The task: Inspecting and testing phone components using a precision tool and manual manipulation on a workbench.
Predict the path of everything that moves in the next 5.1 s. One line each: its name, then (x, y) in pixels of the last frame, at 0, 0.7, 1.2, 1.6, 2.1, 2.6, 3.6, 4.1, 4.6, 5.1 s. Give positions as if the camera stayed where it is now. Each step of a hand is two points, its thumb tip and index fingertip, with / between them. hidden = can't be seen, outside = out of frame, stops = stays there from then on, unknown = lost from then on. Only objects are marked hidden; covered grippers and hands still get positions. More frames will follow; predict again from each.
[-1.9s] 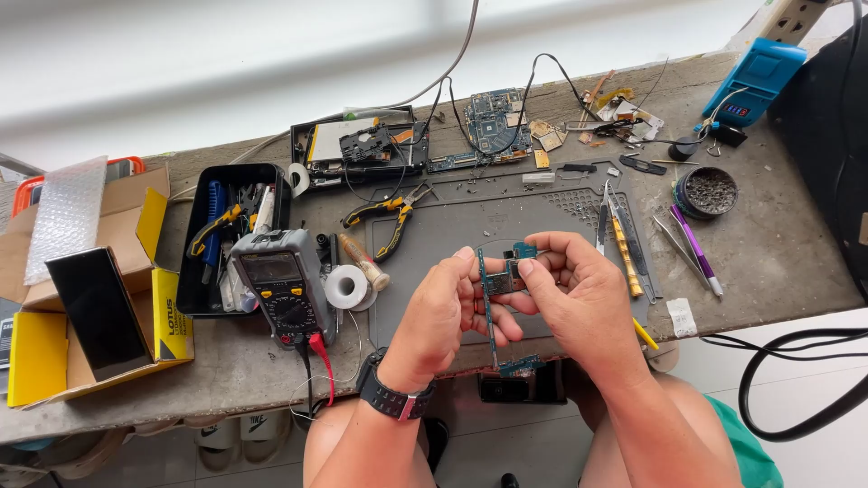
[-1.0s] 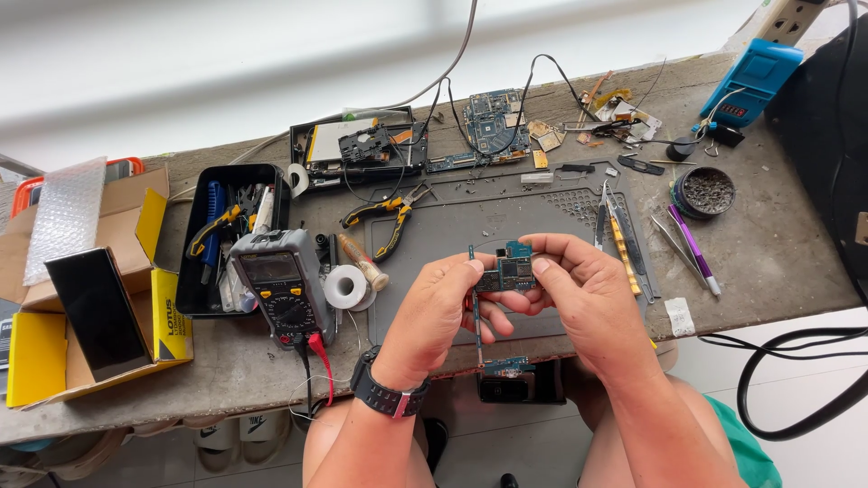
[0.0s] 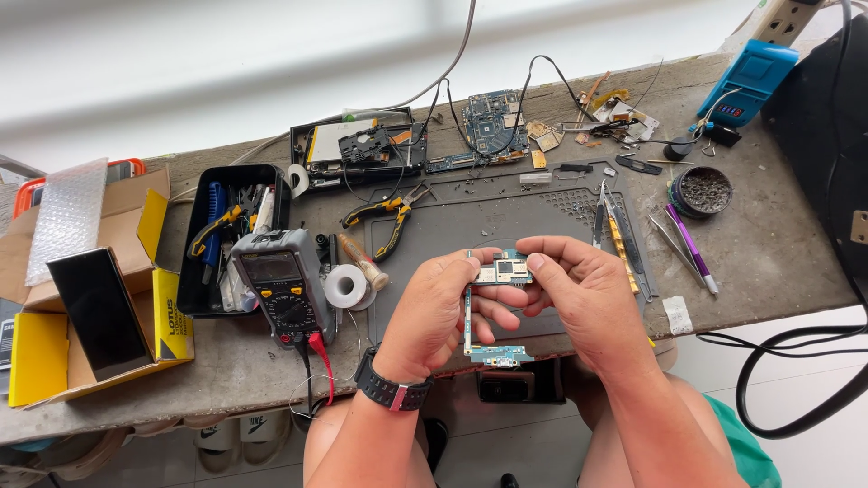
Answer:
blue-green phone circuit board: (498, 275) (468, 248) (465, 246) (470, 246) (472, 251) (473, 252) stops
dark metal tweezers: hidden (533, 273) (551, 246) (509, 283) (516, 287) (517, 286) (519, 287) (520, 285) (527, 278) (532, 278)
small silver metal shield cover: (506, 272) (475, 244) (470, 243) (474, 243) (476, 249) (478, 249) stops
left hand: (474, 266)/(504, 257) (436, 247)/(461, 235) (448, 237)/(460, 223) (454, 243)/(465, 229) (459, 245)/(468, 224) (462, 247)/(473, 224) stops
right hand: (536, 258)/(522, 247) (542, 271)/(538, 264) (554, 255)/(550, 235) (499, 282)/(494, 269) (498, 283)/(496, 269) (500, 283)/(497, 270) (500, 282)/(503, 273) (502, 282)/(505, 271) (512, 271)/(509, 265) (514, 269)/(512, 261)

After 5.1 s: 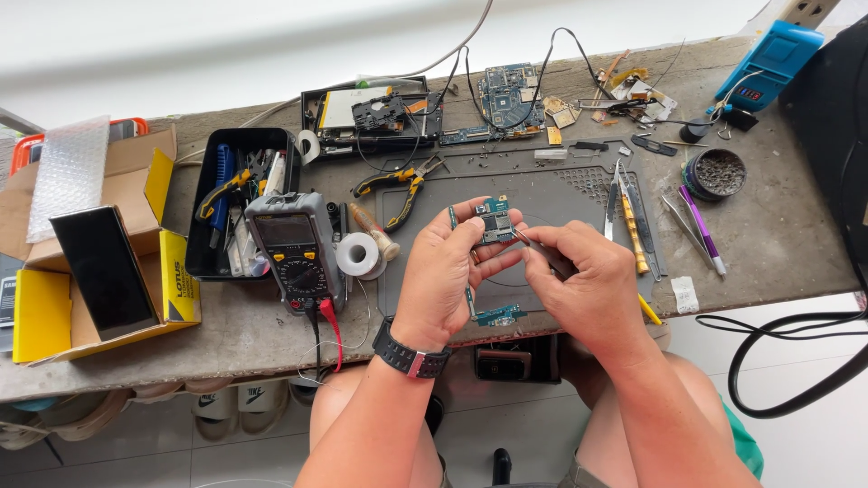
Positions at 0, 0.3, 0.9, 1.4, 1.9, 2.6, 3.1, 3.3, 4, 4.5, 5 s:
right hand: (528, 245)/(526, 236) (526, 244)/(524, 235) (530, 240)/(526, 227) (534, 239)/(529, 228) (531, 237)/(529, 226) (536, 237)/(535, 231) (536, 237)/(531, 231) (538, 236)/(534, 230) (538, 234)/(539, 232) (544, 236)/(542, 231) (547, 234)/(548, 231)

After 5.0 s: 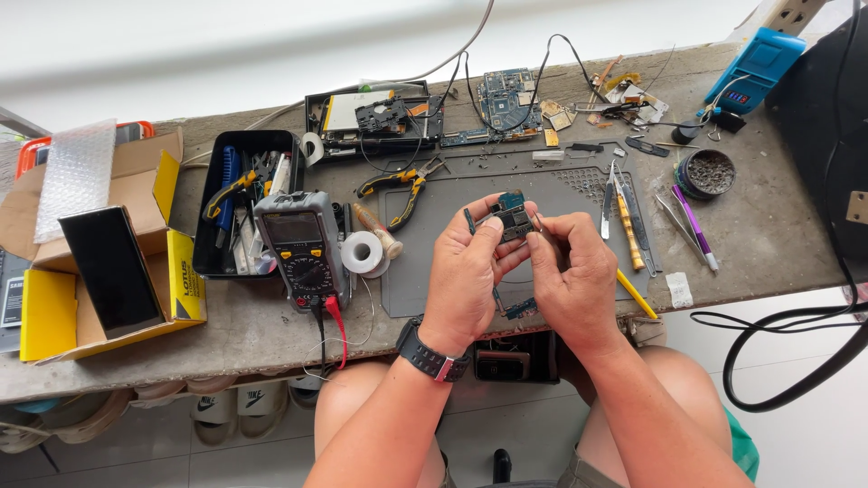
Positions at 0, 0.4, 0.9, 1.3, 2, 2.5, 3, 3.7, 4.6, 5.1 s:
blue-green phone circuit board: (506, 222) (499, 220) (478, 219) (495, 224) (496, 222) (497, 221) (501, 219) (504, 220) (514, 233) (523, 239)
dark metal tweezers: (551, 241) (543, 240) (535, 254) (531, 260) (531, 258) (530, 254) (534, 253) (541, 252) (577, 227) (575, 230)
small silver metal shield cover: (514, 221) (506, 218) (483, 215) (503, 221) (503, 220) (503, 219) (509, 217) (524, 192) hidden hidden
left hand: (496, 221)/(505, 195) (488, 218)/(498, 190) (460, 213)/(476, 189) (481, 224)/(493, 197) (483, 224)/(489, 195) (484, 225)/(491, 196) (489, 225)/(492, 195) (492, 229)/(495, 199) (498, 232)/(515, 206) (506, 237)/(523, 211)
right hand: (546, 231)/(546, 228) (535, 232)/(536, 229) (520, 245)/(513, 236) (514, 250)/(508, 236) (512, 251)/(508, 234) (512, 248)/(511, 234) (514, 243)/(516, 235) (520, 235)/(524, 232) (551, 220)/(547, 213) (550, 236)/(550, 227)

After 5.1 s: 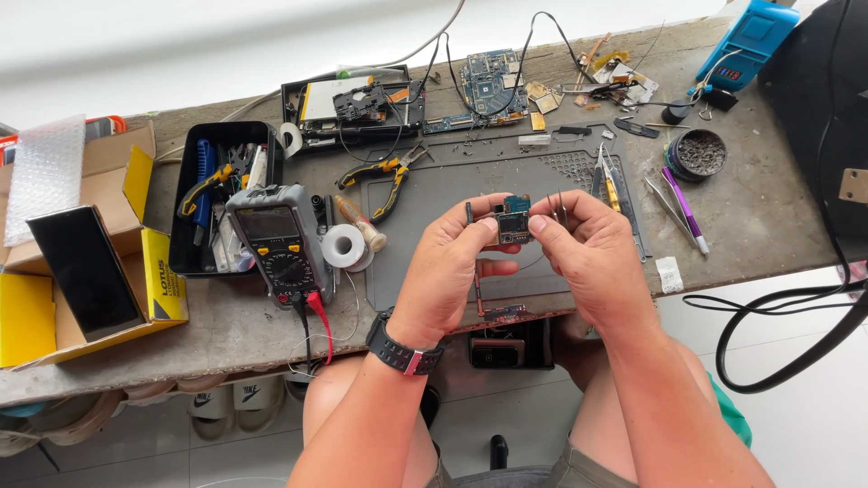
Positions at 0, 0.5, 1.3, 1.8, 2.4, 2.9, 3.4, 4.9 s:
blue-green phone circuit board: (507, 226) (510, 226) (513, 227) (513, 227) (510, 226) (508, 225) (505, 224) (447, 191)
left hand: (489, 225)/(507, 197) (491, 221)/(509, 201) (493, 224)/(511, 203) (494, 223)/(512, 203) (491, 223)/(509, 200) (489, 221)/(507, 199) (481, 209)/(505, 198) (431, 193)/(433, 183)
right hand: (535, 223)/(536, 214) (538, 222)/(542, 208) (541, 222)/(541, 214) (542, 220)/(541, 212) (541, 217)/(535, 213) (536, 217)/(531, 214) (524, 225)/(533, 209) (549, 213)/(550, 196)

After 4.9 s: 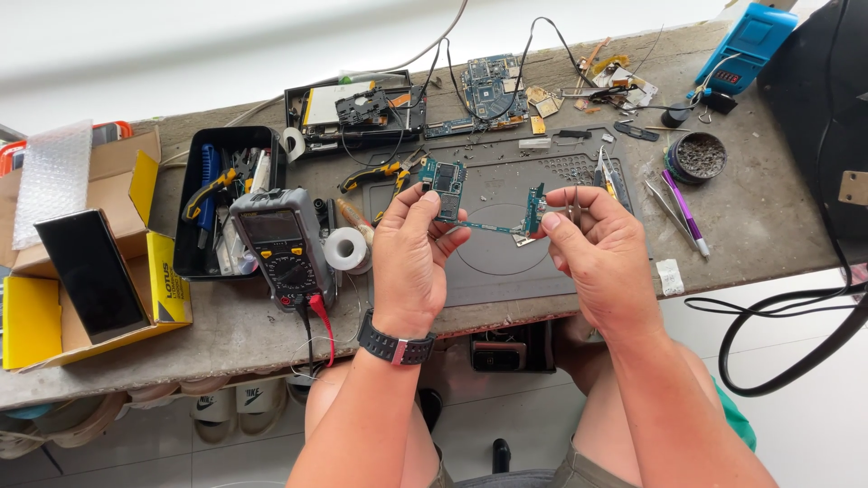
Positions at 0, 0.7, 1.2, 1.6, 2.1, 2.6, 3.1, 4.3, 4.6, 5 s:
blue-green phone circuit board: (448, 194) (453, 191) (463, 192) (465, 193) (464, 192) (459, 193) (459, 195) (477, 216) (490, 222) (473, 211)
dark metal tweezers: (574, 214) (572, 213) (569, 213) (571, 210) (567, 209) (573, 205) (575, 204) (549, 232) (544, 238) (554, 228)
left hand: (432, 196)/(434, 186) (436, 196)/(436, 183) (445, 198)/(445, 184) (447, 195)/(441, 176) (444, 196)/(443, 178) (441, 198)/(443, 181) (440, 200)/(443, 183) (470, 206)/(468, 184) (482, 211)/(485, 192) (465, 204)/(465, 182)
right hand: (549, 216)/(550, 199) (547, 215)/(549, 195) (544, 222)/(553, 193) (548, 222)/(553, 194) (544, 223)/(549, 195) (549, 216)/(553, 192) (559, 213)/(556, 190) (525, 240)/(531, 219) (515, 247)/(524, 220) (529, 238)/(534, 213)

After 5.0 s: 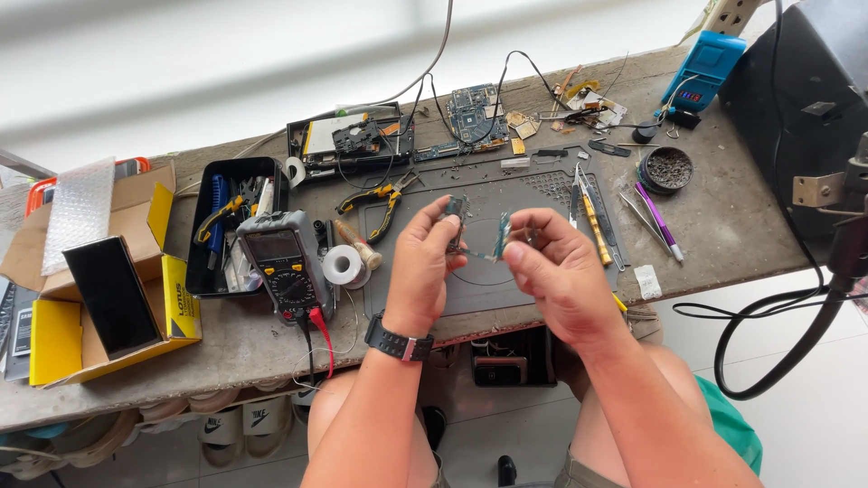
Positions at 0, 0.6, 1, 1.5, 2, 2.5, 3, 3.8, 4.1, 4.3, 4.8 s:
blue-green phone circuit board: (458, 226) (436, 218) (446, 217) (456, 216) (456, 213) (457, 215) (456, 215) (453, 220) (449, 223) stops
dark metal tweezers: (532, 239) (527, 236) (499, 258) (505, 259) (507, 253) (510, 253) (511, 253) (506, 254) stops
left hand: (452, 221)/(452, 201) (437, 211)/(439, 204) (436, 211)/(451, 206) (448, 212)/(449, 189) (458, 215)/(445, 178) (453, 217)/(448, 183) (451, 220)/(446, 186) (462, 225)/(446, 190) (454, 222)/(442, 193) (452, 224)/(440, 199) (458, 229)/(445, 202)
right hand: (509, 248)/(512, 226) (518, 241)/(515, 208) (487, 255)/(489, 234) (492, 247)/(491, 234) (496, 245)/(495, 231) (496, 244)/(495, 232) (499, 241)/(499, 227) (491, 243)/(490, 232) (486, 250)/(480, 239) stops

